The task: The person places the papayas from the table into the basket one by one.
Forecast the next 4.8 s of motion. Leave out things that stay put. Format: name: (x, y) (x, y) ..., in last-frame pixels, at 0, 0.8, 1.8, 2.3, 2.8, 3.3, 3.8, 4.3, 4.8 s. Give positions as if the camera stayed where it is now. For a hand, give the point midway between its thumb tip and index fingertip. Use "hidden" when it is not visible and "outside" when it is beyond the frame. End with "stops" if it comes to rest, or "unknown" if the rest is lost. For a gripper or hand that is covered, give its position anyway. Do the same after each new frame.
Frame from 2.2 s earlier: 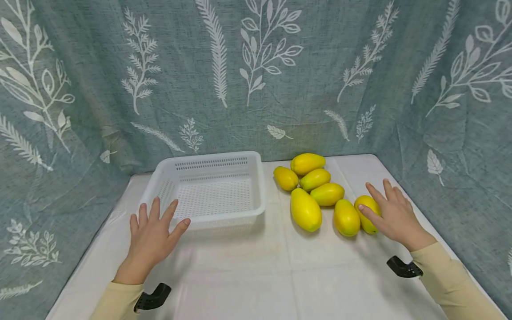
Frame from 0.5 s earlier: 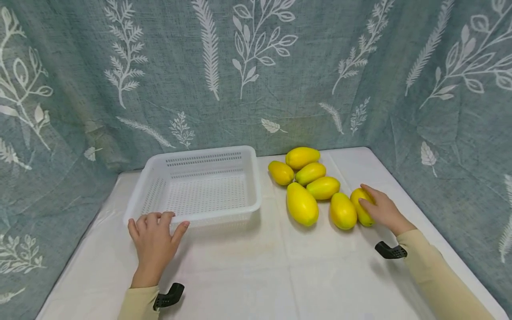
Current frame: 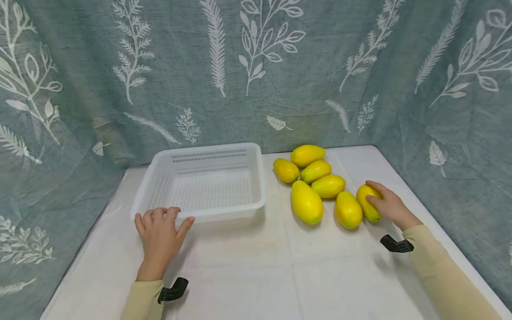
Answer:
small yellow papaya: (370, 203) (244, 170) (186, 200) stops
plump yellow papaya: (348, 210) (348, 210) (348, 210) (348, 210) (348, 210) (348, 210) (345, 210) (349, 200) (323, 172)
right hand: (353, 185) (233, 155) (212, 179) (276, 151) (336, 161) (336, 193) (332, 197) (336, 185) (312, 157)

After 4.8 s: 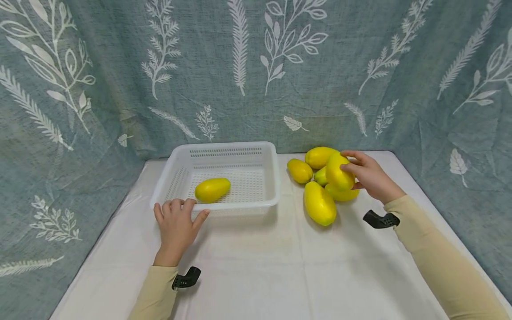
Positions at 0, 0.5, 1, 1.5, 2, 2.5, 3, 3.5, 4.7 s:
plump yellow papaya: (340, 172) (276, 160) (243, 180) (231, 195) stops
large yellow papaya: (320, 204) (320, 204) (320, 204) (320, 204) (320, 204) (320, 204) (320, 204) (317, 205) (294, 168)
right hand: (328, 159) (265, 149) (231, 169) (222, 182) (228, 176) (302, 150) (320, 176) (305, 192) (283, 158)

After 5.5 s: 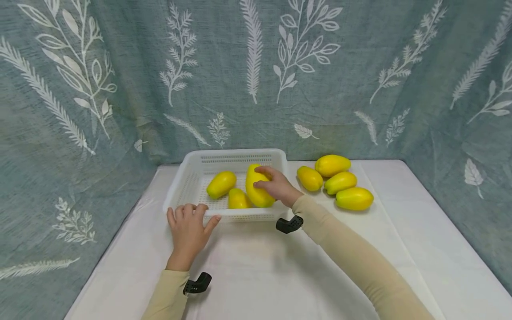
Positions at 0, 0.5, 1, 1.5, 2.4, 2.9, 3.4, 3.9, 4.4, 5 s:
large yellow papaya: (259, 186) (256, 190) (245, 195) stops
yellow papaya with green tip: (354, 199) (354, 199) (354, 199) (354, 199) (354, 199) (354, 199) (354, 197) (355, 200) (360, 178) (319, 166)
right hand: (244, 176) (241, 183) (241, 187) (275, 167) (362, 177) (352, 190) (345, 186) (346, 188) (349, 165) (306, 157)

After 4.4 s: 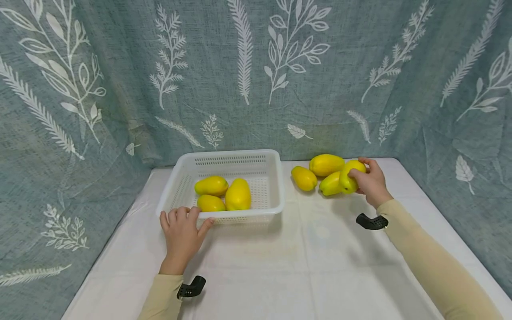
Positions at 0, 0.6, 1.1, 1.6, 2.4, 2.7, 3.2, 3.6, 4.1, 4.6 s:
yellow papaya with green tip: (352, 177) (311, 166) (254, 186) (252, 195) (257, 198) (262, 199) stops
right hand: (342, 164) (299, 157) (241, 175) (239, 188) (242, 185) (262, 168) (327, 158) (342, 167) (339, 173) (326, 173)

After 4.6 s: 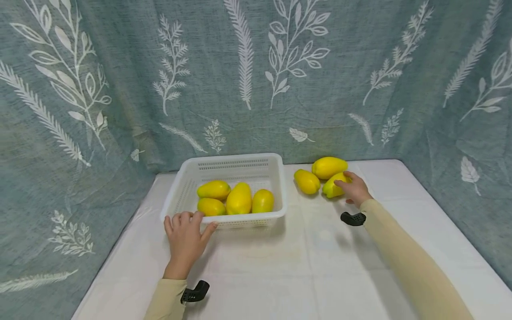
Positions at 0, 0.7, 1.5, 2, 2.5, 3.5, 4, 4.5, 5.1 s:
greenish yellow papaya: (336, 185) (341, 186) (259, 181) (247, 197) stops
right hand: (328, 176) (332, 175) (248, 171) (236, 190) (254, 170) (313, 159) (307, 163) (296, 174) (295, 177)

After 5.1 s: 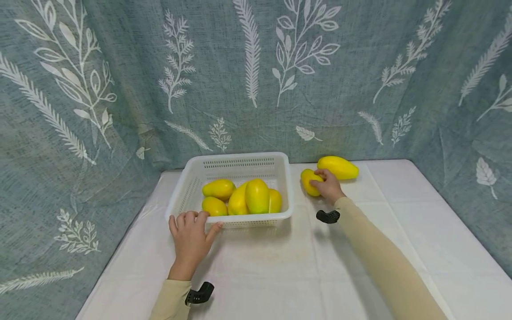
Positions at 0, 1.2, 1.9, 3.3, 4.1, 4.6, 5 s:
small golden papaya: (312, 182) (273, 179) (264, 194) stops
right hand: (302, 176) (261, 172) (253, 188) (353, 163) (332, 164) (328, 162) (324, 161)

